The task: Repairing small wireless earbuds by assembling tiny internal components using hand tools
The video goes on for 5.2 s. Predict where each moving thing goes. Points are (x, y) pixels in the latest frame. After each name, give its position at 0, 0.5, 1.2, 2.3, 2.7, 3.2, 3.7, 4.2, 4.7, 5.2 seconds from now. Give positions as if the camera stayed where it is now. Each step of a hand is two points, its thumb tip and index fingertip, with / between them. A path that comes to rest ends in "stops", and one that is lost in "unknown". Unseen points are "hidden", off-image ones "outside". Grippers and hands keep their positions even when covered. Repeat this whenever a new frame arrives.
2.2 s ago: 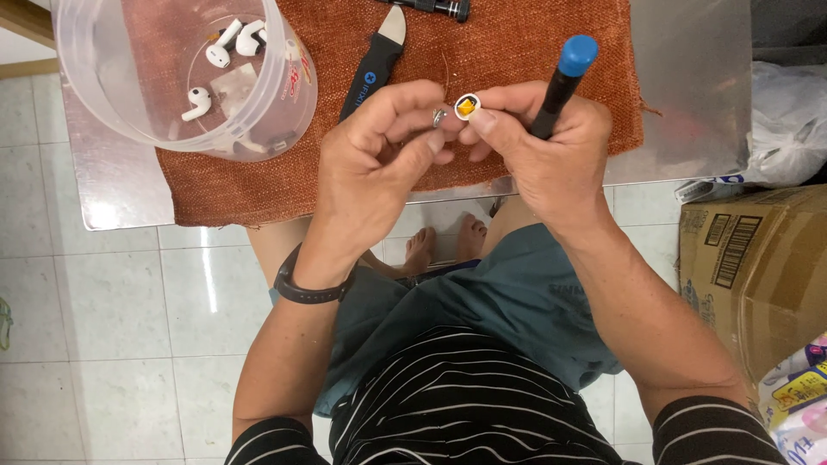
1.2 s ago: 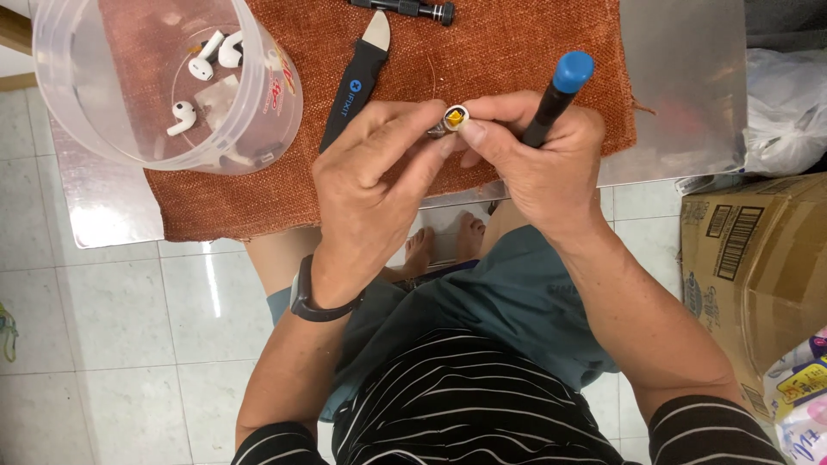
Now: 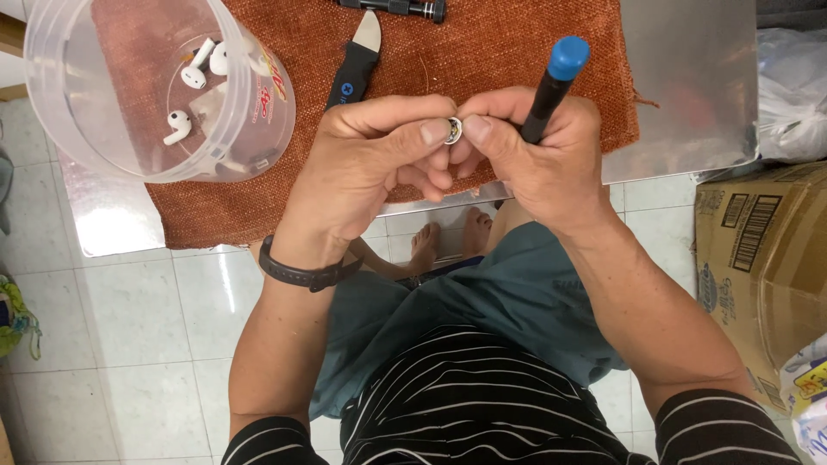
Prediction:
opened white earbud body: (452, 130) (447, 123) (461, 107) (466, 120) (463, 117) (454, 105) (433, 106) (461, 125) (471, 132) (482, 134)
black screwdriver with blue cap: (552, 90) (545, 87) (560, 86) (581, 81) (572, 62) (556, 55) (527, 39) (553, 53) stops
tiny round silver earbud component: hidden (431, 133) hidden (463, 123) (462, 118) (447, 105) (424, 110) (457, 129) (469, 135) (475, 138)
left hand: (441, 131)/(454, 108) (442, 155)/(435, 102) (461, 134)/(465, 107) (456, 137)/(455, 111) (455, 120)/(453, 92) (447, 115)/(444, 80) (423, 123)/(418, 92) (445, 138)/(449, 112) (458, 134)/(479, 106) (480, 140)/(489, 114)
right hand: (467, 120)/(456, 121) (464, 111)/(450, 118) (476, 111)/(461, 107) (476, 119)/(477, 110) (473, 109)/(465, 107) (477, 85)/(457, 78) (547, 57)/(548, 30) (468, 130)/(465, 111) (478, 131)/(471, 124) (485, 127)/(483, 117)

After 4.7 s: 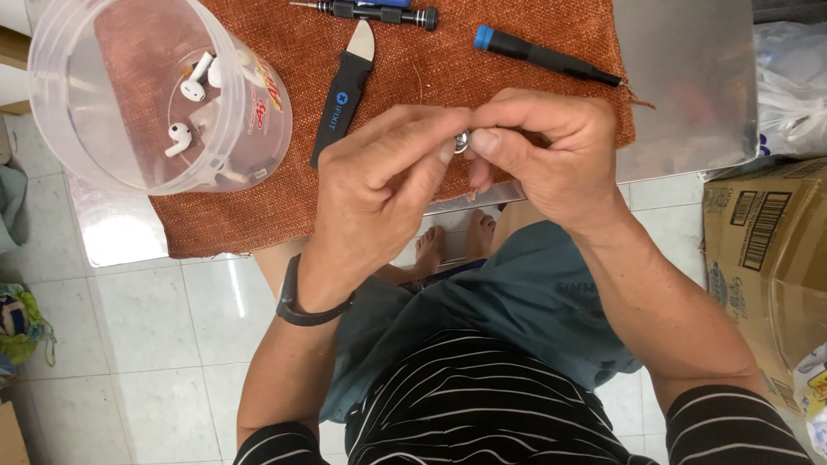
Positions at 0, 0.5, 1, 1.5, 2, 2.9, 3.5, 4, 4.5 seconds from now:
opened white earbud body: (463, 139) (474, 140) (471, 149) (485, 146) (483, 130) (488, 128) (470, 124) (469, 120) (461, 111)
tiny round silver earbud component: (460, 142) (465, 145) (471, 149) (482, 149) (483, 143) (483, 130) (456, 128) (441, 121) (432, 118)
left hand: (449, 142)/(468, 114) (471, 147)/(479, 121) (474, 162)/(483, 123) (487, 162)/(482, 121) (478, 148)/(478, 113) (475, 144)/(486, 120) (462, 136)/(462, 103) (430, 123)/(435, 82) (430, 126)/(440, 99)
right hand: (470, 138)/(463, 131) (477, 134)/(475, 123) (481, 155)/(481, 145) (490, 141)/(484, 132) (501, 132)/(487, 119) (502, 128)/(486, 116) (478, 131)/(479, 113) (480, 123)/(474, 110) (476, 111)/(468, 103)

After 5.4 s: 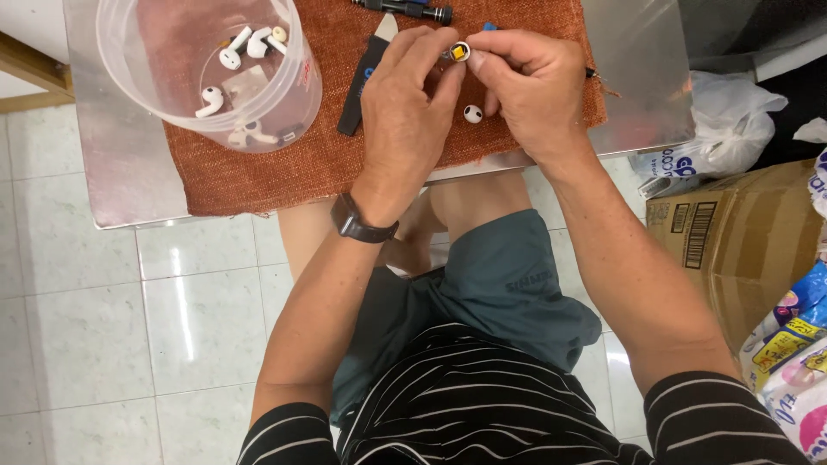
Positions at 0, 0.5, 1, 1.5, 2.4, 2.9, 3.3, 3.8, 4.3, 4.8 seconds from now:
left hand: (454, 62)/(456, 34) (447, 52)/(460, 48) (472, 61)/(463, 34) (462, 48)/(465, 43) (450, 63)/(430, 28) (448, 71)/(448, 18) (464, 62)/(454, 22) (457, 51)/(464, 34) (457, 57)/(464, 44) (460, 67)/(474, 52)
right hand: (474, 53)/(465, 45) (479, 47)/(470, 35) (482, 46)/(480, 31) (486, 38)/(482, 36) (475, 52)/(468, 50) (479, 53)/(465, 44) (484, 54)/(473, 38) (486, 53)/(468, 51) stops

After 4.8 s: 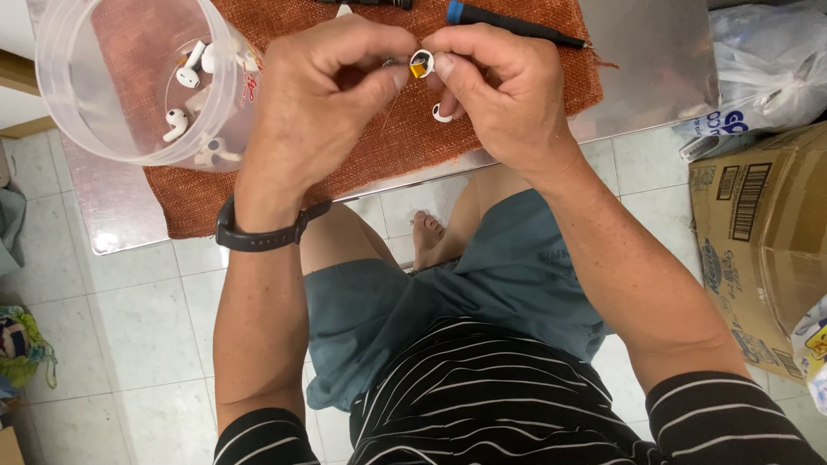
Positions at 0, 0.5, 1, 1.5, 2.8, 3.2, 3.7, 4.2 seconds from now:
opened white earbud body: (421, 62) (426, 65) (417, 69) (421, 74) (422, 74) (422, 78) (422, 81) (424, 70)
left hand: (409, 69)/(420, 52) (415, 72)/(425, 56) (422, 80)/(420, 65) (416, 83)/(420, 66) (416, 75)/(420, 49) (423, 86)/(426, 64) (407, 70)/(422, 56) (408, 68)/(398, 96)
right hand: (440, 54)/(422, 52) (443, 57)/(422, 49) (439, 59)/(425, 41) (438, 62)/(424, 67) (440, 59)/(419, 54) (436, 63)/(425, 40) (437, 66)/(425, 42) (435, 58)/(431, 36)

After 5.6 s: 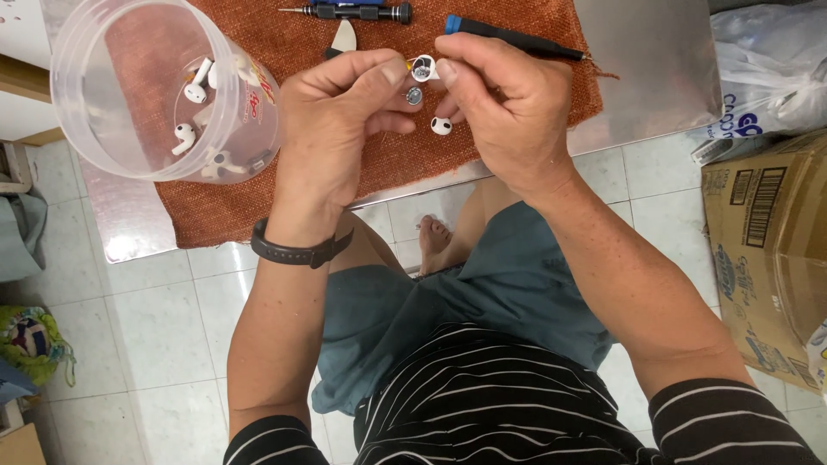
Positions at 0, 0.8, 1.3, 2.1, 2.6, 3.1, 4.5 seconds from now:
opened white earbud body: (424, 67) (425, 76) (423, 82) (423, 93) (421, 103) (417, 102) (432, 77)
tiny round silver earbud component: (413, 96) (414, 102) (411, 106) (416, 122) (422, 135) (417, 132) (428, 106)
left hand: (398, 65)/(404, 60) (408, 84)/(414, 78) (407, 89)/(416, 90) (415, 93)/(416, 73) (424, 105)/(424, 93) (410, 101)/(417, 84) (428, 77)/(434, 69)
right hand: (445, 61)/(437, 46) (443, 69)/(440, 46) (440, 71)/(436, 49) (438, 79)/(432, 55) (435, 82)/(425, 87) (429, 82)/(417, 84) (446, 69)/(428, 72)

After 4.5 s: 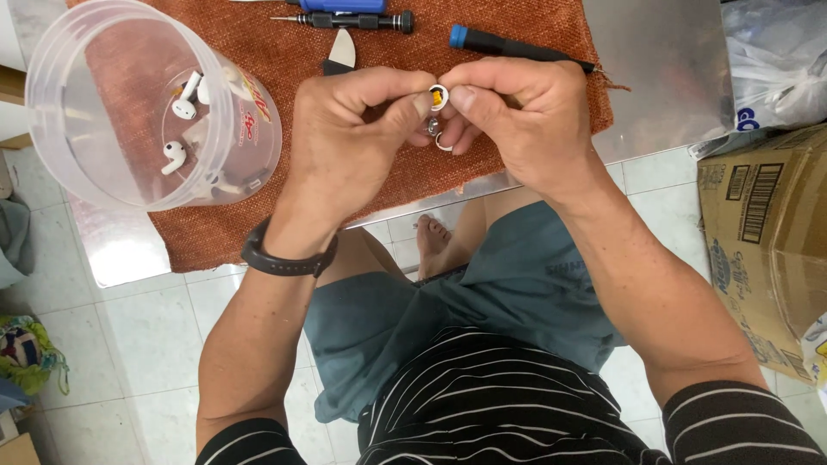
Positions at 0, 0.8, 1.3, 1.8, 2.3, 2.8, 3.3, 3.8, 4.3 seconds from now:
opened white earbud body: (437, 97) (441, 76) (441, 79) (441, 81) (448, 78) stops
tiny round silver earbud component: (433, 127) (431, 101) (421, 93) (431, 88) (441, 83) (443, 87) (444, 90) (444, 92) (429, 81)
left hand: (432, 96)/(439, 88) (434, 122)/(424, 80) (427, 106)/(416, 74) (425, 87)/(424, 61) (437, 94)/(443, 66) (444, 93)/(447, 69) (448, 106)/(447, 67) (448, 98)/(449, 76) (420, 93)/(421, 65)
right hand: (452, 88)/(433, 90) (456, 74)/(441, 67) (452, 76)/(441, 67) (453, 82)/(442, 76) stops

